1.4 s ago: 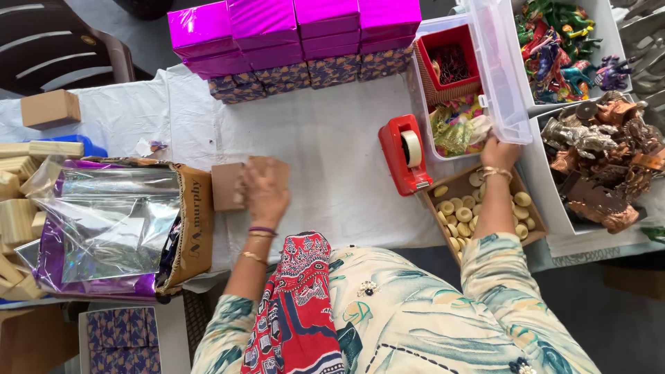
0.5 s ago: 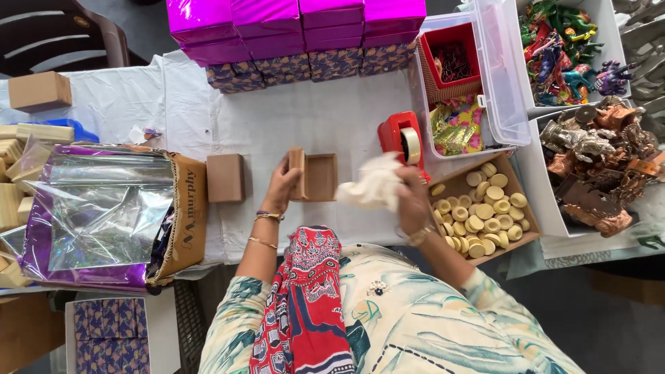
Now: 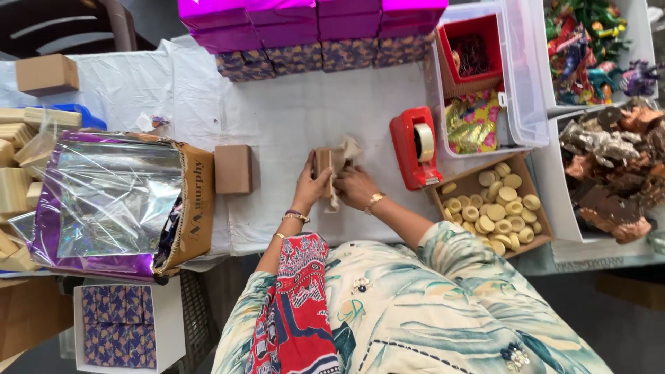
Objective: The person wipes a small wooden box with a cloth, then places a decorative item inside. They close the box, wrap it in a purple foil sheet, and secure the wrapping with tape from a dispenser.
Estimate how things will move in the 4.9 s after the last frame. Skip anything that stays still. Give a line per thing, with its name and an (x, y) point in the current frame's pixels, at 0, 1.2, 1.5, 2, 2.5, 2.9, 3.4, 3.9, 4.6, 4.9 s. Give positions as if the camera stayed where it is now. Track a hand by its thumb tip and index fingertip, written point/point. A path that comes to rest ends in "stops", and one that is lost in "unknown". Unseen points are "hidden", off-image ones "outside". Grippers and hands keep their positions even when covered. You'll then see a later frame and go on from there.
small hinged wooden box: (326, 172) (327, 175) (331, 176) (336, 165) (335, 170) (333, 169) (336, 174) (340, 181) (337, 164) (331, 173)
white wiping cloth: (342, 161) (336, 172) (341, 177) (345, 160) (345, 159) (342, 159) (344, 158) (359, 160) (329, 172) (331, 161)
left hand: (330, 170)/(313, 151) (327, 183)/(306, 155) (298, 309)/(324, 268) outside/(424, 317) outside/(427, 369) (305, 340)/(311, 307) (305, 225)/(294, 166) (335, 192)/(323, 154) (337, 187)/(314, 155) (337, 191)/(311, 153)
right hand: (340, 193)/(337, 188) (341, 176)/(332, 167) (348, 184)/(338, 181) (346, 187)/(340, 171) (351, 183)/(341, 172) (353, 174)/(342, 161) (347, 179)/(339, 172) (364, 160)/(364, 151) (339, 181)/(327, 168) (327, 179)/(323, 167)

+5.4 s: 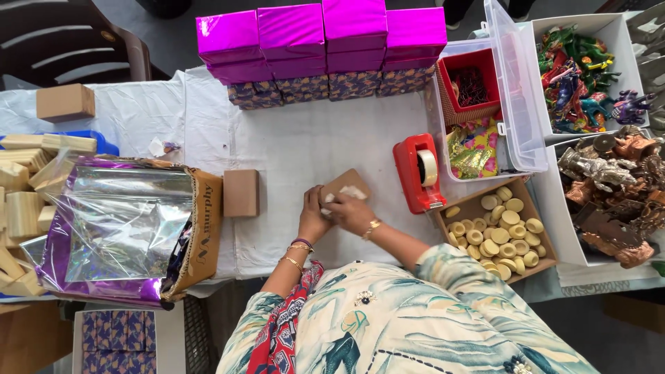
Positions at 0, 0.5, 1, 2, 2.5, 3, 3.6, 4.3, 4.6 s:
white wiping cloth: (345, 195) (350, 190) (354, 191) (337, 187) (355, 167) (350, 170) (329, 191) (367, 166) (354, 184)
left hand: (340, 217)/(321, 186) (343, 219)/(321, 187) (343, 217)/(320, 186) (340, 205)/(331, 187) (341, 208)/(332, 191) (341, 208)/(331, 189) (336, 207)/(328, 192) (342, 207)/(325, 183) (338, 196)/(328, 180)
right hand: (336, 210)/(329, 204) (336, 204)/(331, 196) (342, 203)/(340, 195) (337, 196)/(333, 186) (353, 178)/(348, 170) (347, 182)/(342, 177) (335, 197)/(328, 191) (362, 168)/(365, 162) (354, 176)/(351, 170)

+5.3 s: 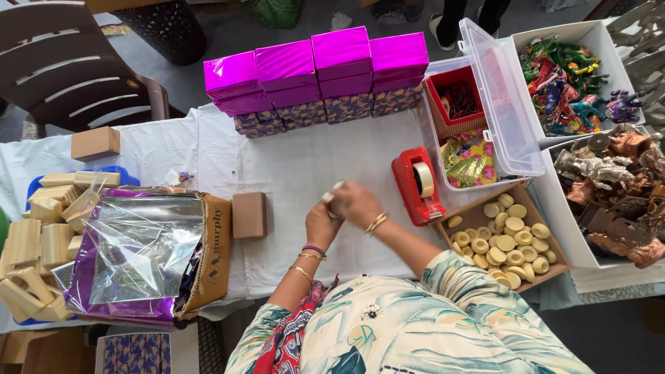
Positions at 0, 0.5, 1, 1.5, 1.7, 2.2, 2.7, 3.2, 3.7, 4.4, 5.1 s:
white wiping cloth: (331, 194) (325, 197) (347, 180) (337, 200) (358, 188) (331, 201) (323, 211) (328, 209) (338, 201) (342, 187) (325, 201)
left hand: (344, 212)/(333, 200) (342, 211)/(333, 207) (346, 211)/(335, 196) (347, 217)/(338, 204) (347, 217)/(337, 201) (342, 219)/(331, 210) (338, 220)/(330, 213) (338, 220)/(331, 214) (339, 220)/(330, 207) (341, 220)/(330, 198) (338, 226)/(329, 210)
right hand: (334, 201)/(331, 194) (332, 204)/(327, 194) (349, 188)/(348, 179) (344, 203)/(339, 194) (354, 190)/(350, 182) (336, 207)/(331, 198) (331, 217)/(324, 208) (337, 216)/(329, 207) (344, 210)/(336, 201) (342, 200)/(336, 191) (330, 210)/(325, 202)

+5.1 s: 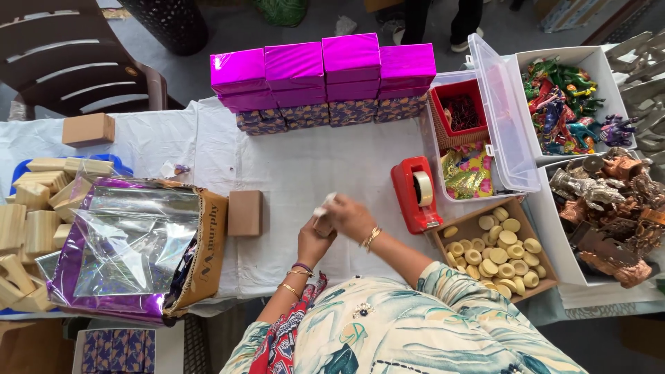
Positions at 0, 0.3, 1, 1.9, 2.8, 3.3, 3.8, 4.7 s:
small hinged wooden box: (324, 223) (325, 221) (329, 211) (331, 221) (332, 229) (333, 227) (324, 228) (349, 217)
white wiping cloth: (324, 205) (331, 198) (341, 196) (310, 231) (354, 215) (348, 208) (330, 227) (330, 226)
left hand: (335, 231)/(326, 214) (336, 231)/(325, 209) (342, 222)/(326, 201) (325, 241)/(318, 232) (331, 247)/(322, 228) (334, 245)/(322, 218) (327, 245)/(320, 222) (344, 249)/(327, 214)
right hand: (329, 214)/(324, 205) (335, 211)/(327, 204) (345, 198)/(341, 191) (319, 238)/(311, 233) (355, 215)/(353, 207) (351, 214)/(347, 206) (337, 233)/(328, 223) (337, 231)/(335, 223)

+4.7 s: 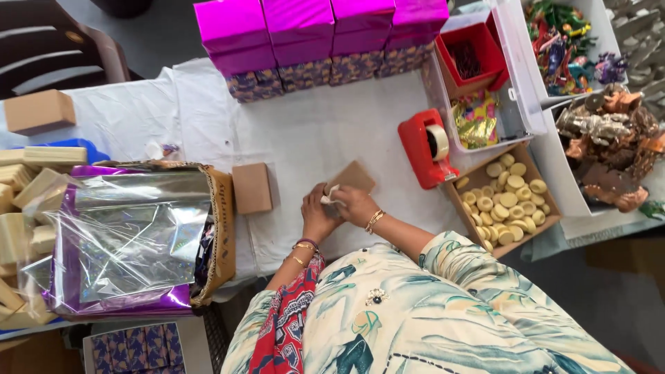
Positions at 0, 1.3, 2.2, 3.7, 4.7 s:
small hinged wooden box: (349, 184) (347, 182) (350, 187) (351, 185) (332, 184)
white wiping cloth: (331, 196) (375, 169) (364, 167) (357, 171) (336, 168)
left hand: (347, 217)/(325, 184) (344, 204)/(327, 184) (348, 204)/(341, 182) (354, 200)/(341, 186) (344, 191)/(335, 181)
right hand: (339, 201)/(336, 193) (374, 179)/(373, 167) (366, 178)/(360, 169) (355, 167)/(355, 163) (344, 177)/(335, 169)

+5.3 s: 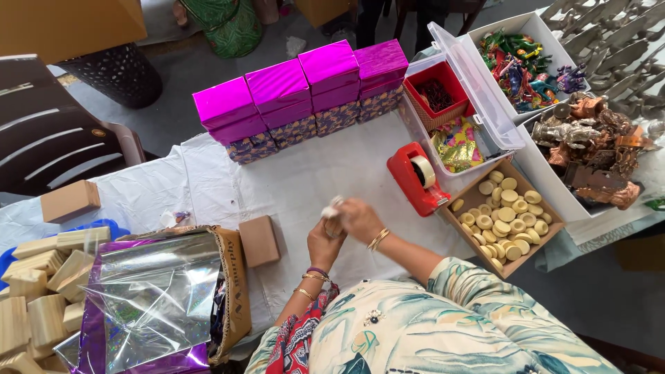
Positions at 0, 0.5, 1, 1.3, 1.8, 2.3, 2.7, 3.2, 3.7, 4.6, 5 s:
small hinged wooden box: (334, 224) (342, 215) (335, 223) (336, 222) (335, 222) (333, 226) (334, 222) (335, 216) (331, 215) (334, 225) (337, 205)
white wiping cloth: (332, 208) (325, 225) (336, 205) (337, 202) (332, 201) (329, 215) (337, 202) (331, 221) (326, 218) (334, 218) (344, 182)
left hand: (345, 229)/(334, 214) (343, 230)/(336, 217) (347, 231)/(332, 214) (347, 231)/(332, 212) (346, 230)/(332, 214) (344, 231)/(334, 220) (345, 231)/(329, 212) (345, 231)/(334, 210) (341, 229)/(333, 210) (344, 231)/(338, 206) (345, 219)/(332, 193)
right hand: (343, 216)/(333, 207) (338, 228)/(328, 220) (348, 212)/(337, 203) (343, 212)/(334, 204) (341, 210)/(332, 203) (342, 216)/(333, 208) (347, 210)/(338, 200) (340, 229)/(330, 223) (338, 224)/(326, 218) (346, 223)/(336, 214) (349, 190)/(345, 181)

